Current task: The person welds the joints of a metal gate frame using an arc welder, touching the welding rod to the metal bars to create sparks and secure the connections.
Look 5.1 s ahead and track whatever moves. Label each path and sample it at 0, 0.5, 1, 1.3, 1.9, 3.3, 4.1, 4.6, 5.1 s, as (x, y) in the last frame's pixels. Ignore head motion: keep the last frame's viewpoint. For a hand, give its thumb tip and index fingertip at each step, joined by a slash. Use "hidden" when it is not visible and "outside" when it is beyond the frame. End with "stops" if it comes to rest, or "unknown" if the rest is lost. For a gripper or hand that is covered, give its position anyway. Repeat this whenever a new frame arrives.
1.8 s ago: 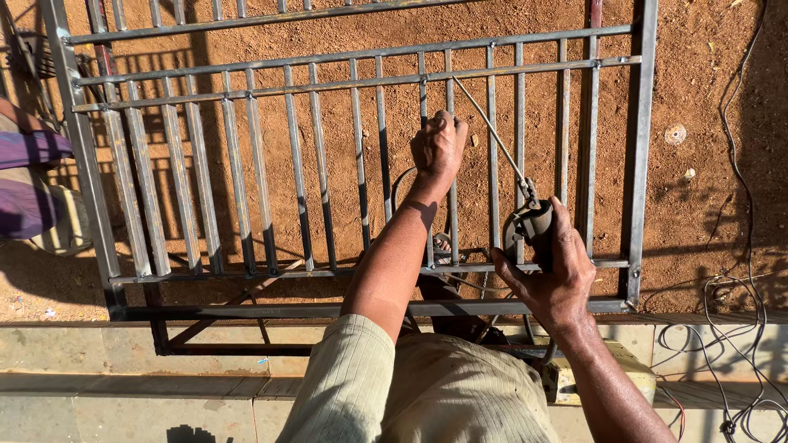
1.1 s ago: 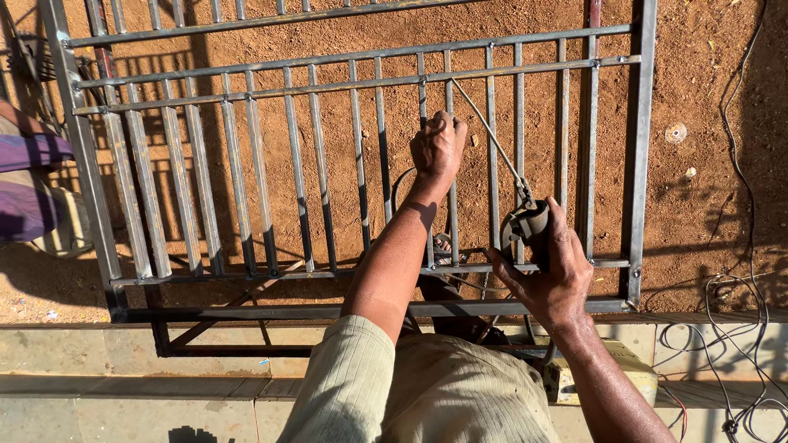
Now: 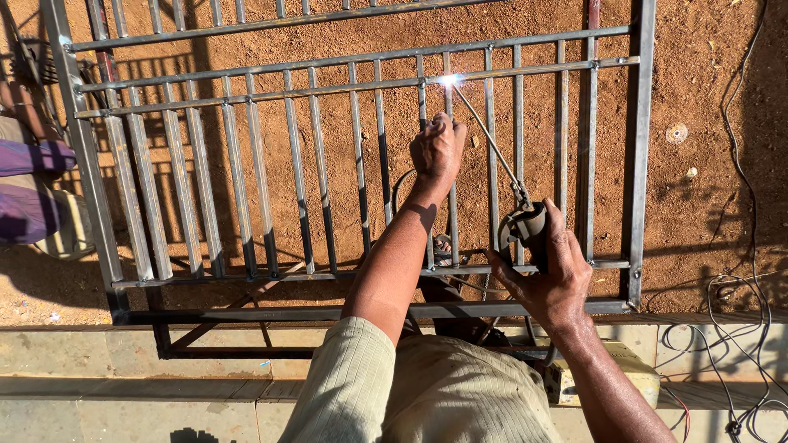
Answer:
welding electrode holder with rod: (527, 229) (530, 230) (552, 246) (557, 261) (556, 350) (446, 391) (435, 384) (433, 385) (439, 383)
left hand: (458, 124)/(449, 128) (460, 127)/(451, 129) (453, 150)/(441, 135) (453, 193)/(442, 173) (438, 174)/(438, 168) (438, 156)/(423, 167) (437, 154)/(425, 165) stops
right hand: (493, 253)/(551, 198) (495, 258)/(556, 204) (507, 270)/(575, 220) (511, 280)/(584, 236) (511, 353)/(578, 328) (406, 396)/(469, 379) (395, 390)/(457, 373) (392, 391)/(457, 376) (398, 390)/(460, 374)

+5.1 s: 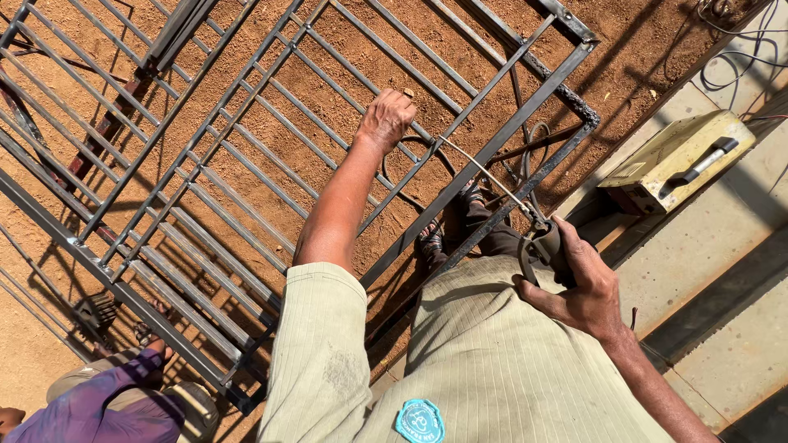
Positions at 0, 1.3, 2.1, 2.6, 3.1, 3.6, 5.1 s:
welding electrode holder with rod: (547, 244) (530, 245) (530, 246) (532, 244) (529, 243) (530, 244) (649, 187)
left hand: (399, 110)/(401, 122) (379, 111)/(381, 120) (381, 112)/(381, 123) (380, 113)/(383, 122) (380, 114)/(381, 123) (383, 114)/(382, 122) (375, 114)/(372, 122)
right hand: (520, 281)/(556, 219) (509, 282)/(542, 220) (508, 284)/(538, 222) (508, 283)/(539, 219) (508, 284)/(542, 220) (509, 283)/(539, 219) (603, 224)/(659, 160)

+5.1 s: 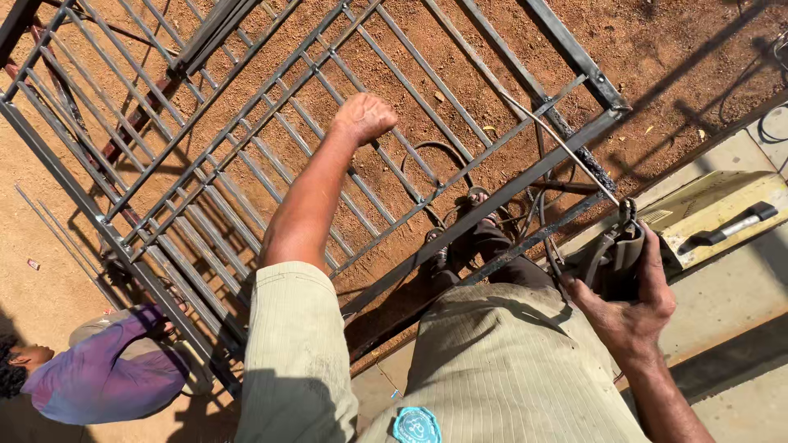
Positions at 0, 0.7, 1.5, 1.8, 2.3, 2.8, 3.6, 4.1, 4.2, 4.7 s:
welding electrode holder with rod: (619, 250) (667, 126) (669, 109) (666, 103) (688, 117) (692, 125) (553, 241) (293, 253) (254, 237) (262, 181)
left hand: (381, 119)/(376, 127) (418, 143)/(427, 128) (419, 125)/(420, 129) (443, 149)/(437, 141) (461, 146)/(451, 146) (364, 223)/(359, 224) (268, 234)/(266, 237) (281, 197)/(284, 206) (278, 195)/(279, 202) (271, 203)/(269, 205)
right hand: (569, 277)/(634, 225) (619, 168)/(677, 115) (626, 151)/(679, 90) (624, 149)/(676, 87) (641, 155)/(690, 101) (650, 171)/(681, 127) (519, 263)/(518, 184) (289, 304)/(295, 208) (249, 294)/(265, 202) (270, 238)/(266, 166)

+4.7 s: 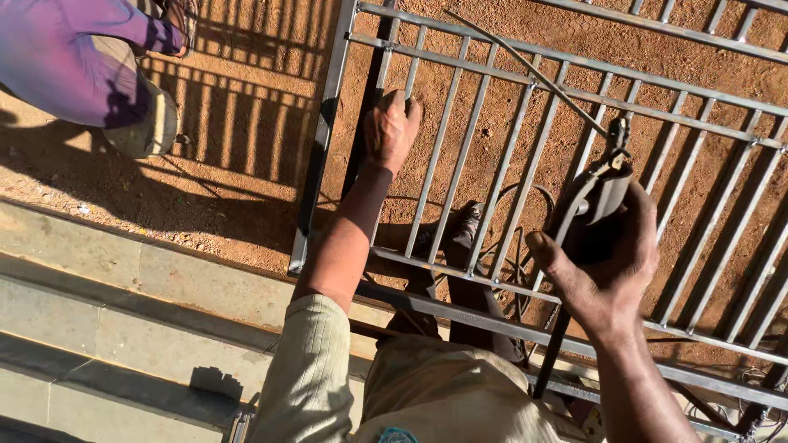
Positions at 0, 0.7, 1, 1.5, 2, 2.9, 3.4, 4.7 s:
welding electrode holder with rod: (598, 199) (502, 209) (501, 207) (498, 206) (498, 204) (496, 202) (498, 204) (553, 351)
left hand: (415, 103)/(408, 101) (418, 103)/(415, 104) (419, 101)/(416, 103) (418, 101)/(416, 105) (419, 102)/(416, 105) (416, 101)/(415, 105) (420, 97)/(418, 98) (398, 149)/(403, 153)
right hand: (534, 242)/(606, 185) (464, 242)/(530, 174) (466, 240)/(529, 173) (464, 237)/(524, 172) (464, 236)/(521, 171) (463, 235)/(521, 170) (464, 235)/(521, 169) (515, 384)/(576, 320)

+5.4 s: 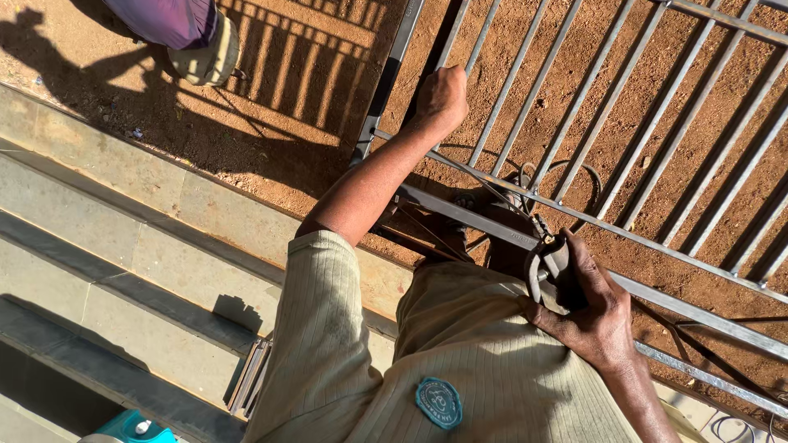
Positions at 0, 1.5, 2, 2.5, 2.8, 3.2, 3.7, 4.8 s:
welding electrode holder with rod: (553, 267) (567, 273) (666, 295) (733, 215) (636, 168) (618, 157) (605, 149) (595, 155)
left hand: (455, 84)/(457, 87) (449, 96)/(451, 95) (454, 74)/(458, 83) (487, 79)/(493, 61) (502, 80)/(494, 89) (497, 80)/(492, 87) (502, 77)/(497, 81) (487, 88)/(489, 87)
right hand: (524, 305)/(570, 231) (535, 310)/(585, 241) (611, 309)/(667, 276) (651, 240)/(744, 183) (576, 192)/(678, 128) (568, 184)/(654, 120) (556, 179)/(639, 115) (549, 177)/(625, 120)

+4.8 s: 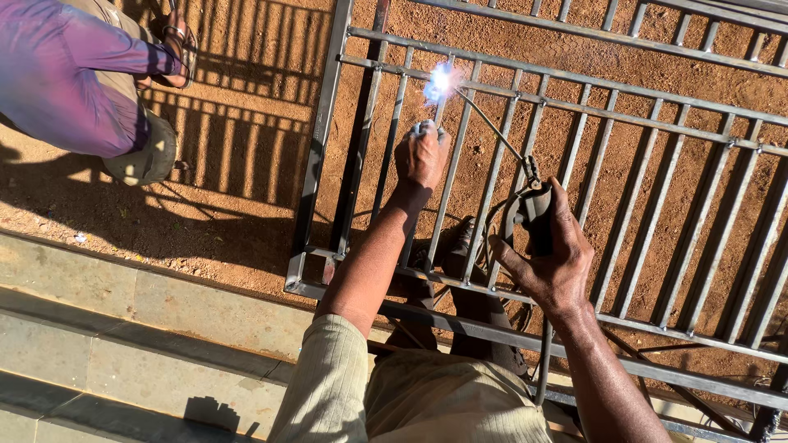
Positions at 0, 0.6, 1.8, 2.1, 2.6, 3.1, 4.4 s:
welding electrode holder with rod: (531, 213) (567, 238) (556, 364) (550, 365) (544, 357) stops
left hand: (432, 132)/(434, 131) (428, 167)/(425, 172) (431, 155)/(434, 149) (426, 151)/(433, 143) (429, 149)/(431, 146) (426, 147)/(431, 146) (433, 152)/(433, 146)
right hand: (493, 237)/(551, 178) (522, 266)/(585, 204) (530, 404)/(571, 330) (526, 406)/(564, 331) (520, 399)/(556, 320) stops

